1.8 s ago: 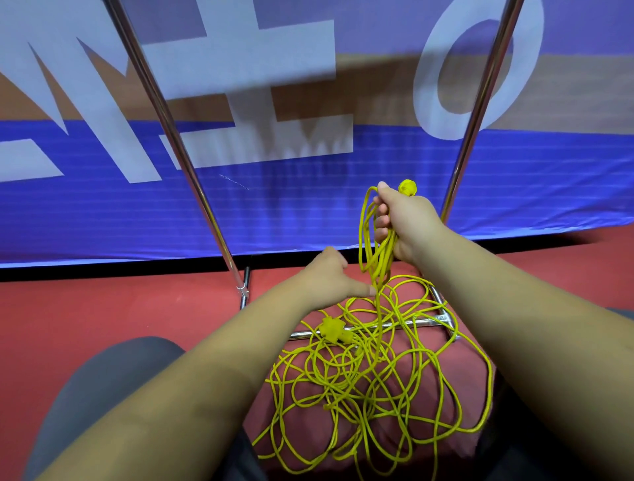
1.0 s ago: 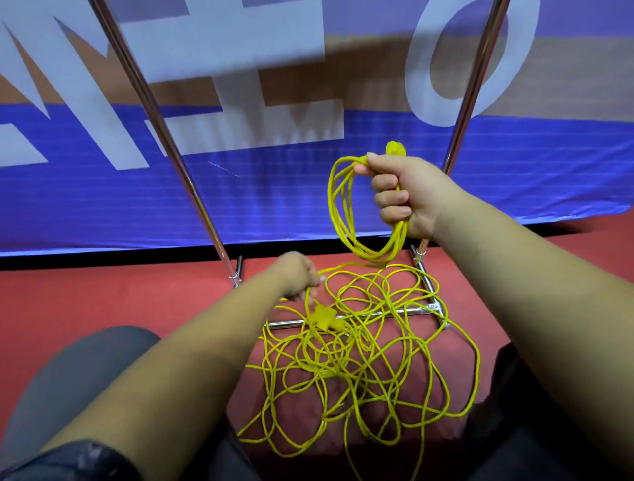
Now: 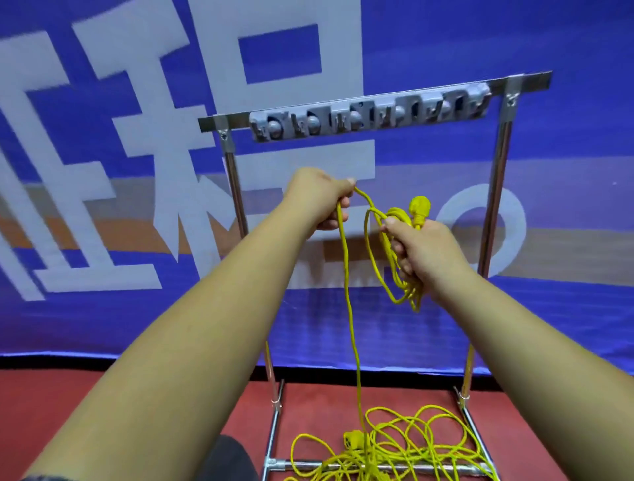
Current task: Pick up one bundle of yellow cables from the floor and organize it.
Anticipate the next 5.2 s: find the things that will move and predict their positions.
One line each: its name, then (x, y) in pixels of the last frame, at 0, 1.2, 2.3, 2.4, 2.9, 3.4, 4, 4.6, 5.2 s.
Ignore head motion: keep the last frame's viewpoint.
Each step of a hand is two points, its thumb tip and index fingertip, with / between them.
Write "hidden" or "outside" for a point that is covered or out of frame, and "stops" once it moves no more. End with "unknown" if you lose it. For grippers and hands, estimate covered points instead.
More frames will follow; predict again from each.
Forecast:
long yellow extension cable: (398, 270) (414, 378) (396, 379) (398, 378) (402, 373) (414, 371) (413, 362) (401, 362) (397, 372)
left hand: (351, 180)/(349, 193) (365, 341)/(364, 343) (361, 387)/(362, 396) (363, 396)/(362, 403) (379, 451)/(397, 442) outside (342, 314)/(351, 311) (328, 305)/(337, 303) (324, 336)/(340, 336)
right hand: (388, 219)/(382, 232) (396, 335)/(392, 338) (386, 324)/(385, 333) (389, 321)/(385, 328) (391, 313)/(384, 320) (411, 303)/(398, 311) (402, 302)/(392, 314) (391, 308)/(387, 320) (380, 325)/(390, 339)

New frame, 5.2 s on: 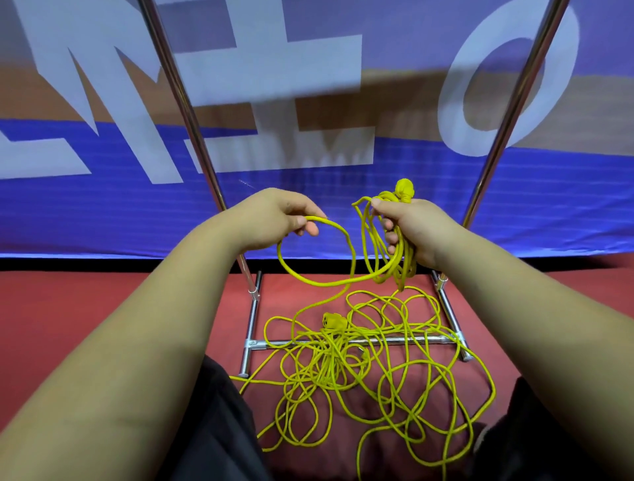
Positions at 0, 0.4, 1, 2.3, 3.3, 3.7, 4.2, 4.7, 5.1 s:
long yellow extension cable: (388, 258) (373, 265) (378, 268) (402, 244) (390, 257) (390, 263) (395, 264) (393, 261) (396, 265)
left hand: (298, 219)/(319, 219) (315, 208)/(336, 209) (335, 218)/(341, 214) (374, 265)/(369, 248) (353, 266)/(364, 250) (325, 230)/(328, 222) (351, 212)/(342, 222) (344, 202)/(338, 218) (352, 208)/(349, 212)
right hand: (370, 204)/(382, 220) (348, 219)/(341, 231) (348, 214)/(348, 227) (384, 191)/(382, 199) (378, 186)/(367, 204) (365, 212)/(360, 220) (365, 204)/(363, 221) (363, 214)/(363, 225) (368, 214)/(362, 228)

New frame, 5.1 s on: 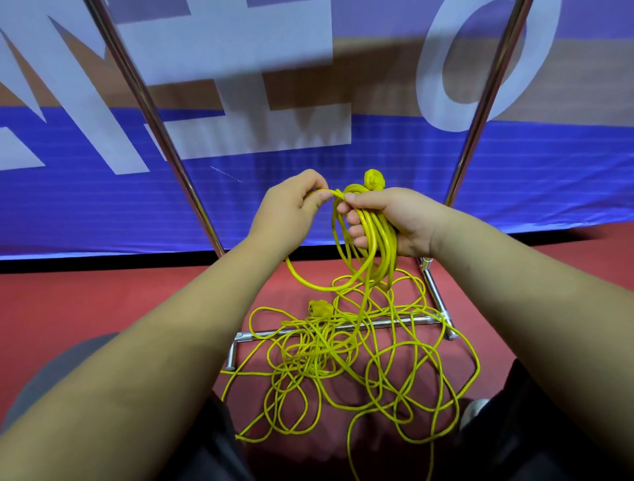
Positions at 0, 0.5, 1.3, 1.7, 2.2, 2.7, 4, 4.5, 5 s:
long yellow extension cable: (376, 250) (371, 250) (376, 255) (384, 248) (394, 239) (401, 231) (385, 266) (388, 269) (381, 235)
left hand: (327, 192)/(324, 196) (292, 192)/(295, 203) (318, 202)/(326, 190) (306, 273)/(321, 266) (313, 320)/(314, 331) (276, 172)/(289, 175) (293, 239)/(320, 224) (321, 224)/(326, 216) (319, 293)/(319, 294)
right hand: (344, 197)/(339, 212) (338, 206)/(339, 216) (344, 202)/(340, 206) (369, 172)/(361, 183) (391, 156)/(382, 165) (389, 159)/(381, 171) (341, 229)/(358, 239) (347, 235)/(370, 238) (368, 186)/(392, 198)

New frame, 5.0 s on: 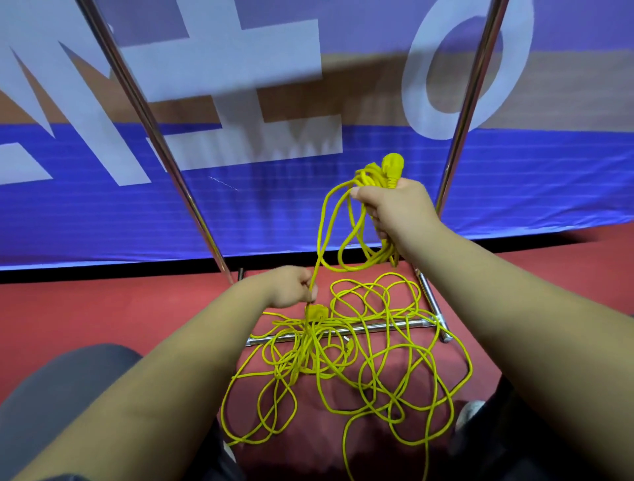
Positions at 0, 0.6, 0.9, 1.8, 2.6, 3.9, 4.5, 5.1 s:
long yellow extension cable: (369, 238) (375, 249) (381, 263) (369, 304) (355, 270) (366, 268) (367, 272) (371, 272)
left hand: (312, 296)/(311, 297) (286, 201)/(293, 207) (232, 122)/(252, 116) (247, 206)/(259, 187) (327, 227)/(313, 219) (295, 253)/(292, 238) (299, 217)/(319, 208) (305, 218)/(315, 218)
right hand: (353, 192)/(375, 202) (357, 208)/(367, 210) (352, 222)/(371, 233) (340, 297)/(358, 283) (326, 230)/(322, 235) (347, 216)/(337, 222) (339, 225)/(341, 229) (337, 214)/(341, 230)

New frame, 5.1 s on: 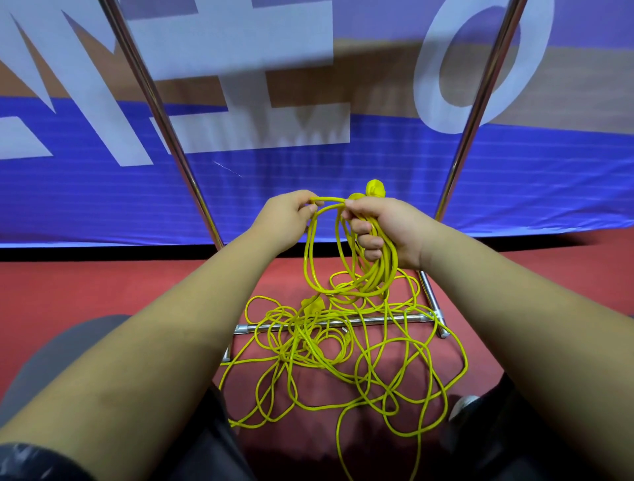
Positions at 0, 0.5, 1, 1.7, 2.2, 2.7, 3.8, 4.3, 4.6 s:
long yellow extension cable: (374, 264) (374, 262) (376, 251) (394, 254) (404, 249) (392, 254) (364, 260) (367, 266) (368, 265)
left hand: (310, 206)/(320, 207) (310, 218)/(309, 207) (312, 278)/(316, 284) (286, 342)/(290, 349) (302, 253)/(302, 261) (302, 157)/(314, 169) (325, 210)/(328, 213) (325, 225)/(331, 224) (327, 223)/(317, 237)
right hand: (344, 203)/(347, 219) (350, 195)/(354, 211) (373, 173)/(373, 191) (389, 176)/(393, 190) (388, 178)/(395, 194) (361, 199)/(374, 214) (339, 218)/(332, 231) (333, 220)/(346, 235) (339, 223)/(356, 237)

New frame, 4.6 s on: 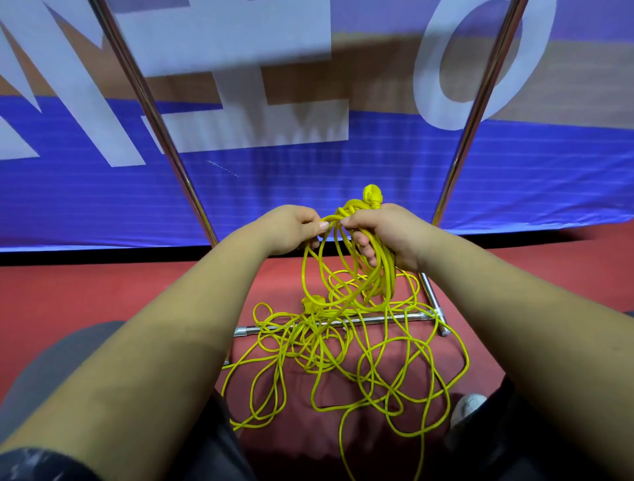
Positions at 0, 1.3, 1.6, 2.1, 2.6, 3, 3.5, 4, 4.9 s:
long yellow extension cable: (371, 266) (372, 260) (369, 251) (381, 240) (382, 247) (387, 246) (381, 270) (386, 274) (378, 255)
left hand: (327, 223)/(318, 237) (298, 293)/(294, 296) (329, 319)/(329, 323) (278, 206)/(283, 223) (259, 165)/(274, 179) (282, 229)/(283, 249) (276, 186)/(291, 201) (294, 189)/(298, 202) (284, 311)/(271, 321)
right hand: (341, 224)/(358, 238) (355, 198)/(356, 213) (361, 186)/(360, 201) (372, 181)/(367, 197) (375, 190)/(368, 206) (375, 192)/(375, 201) (350, 232)/(356, 235) (353, 222)/(355, 237) (370, 186)/(367, 205)

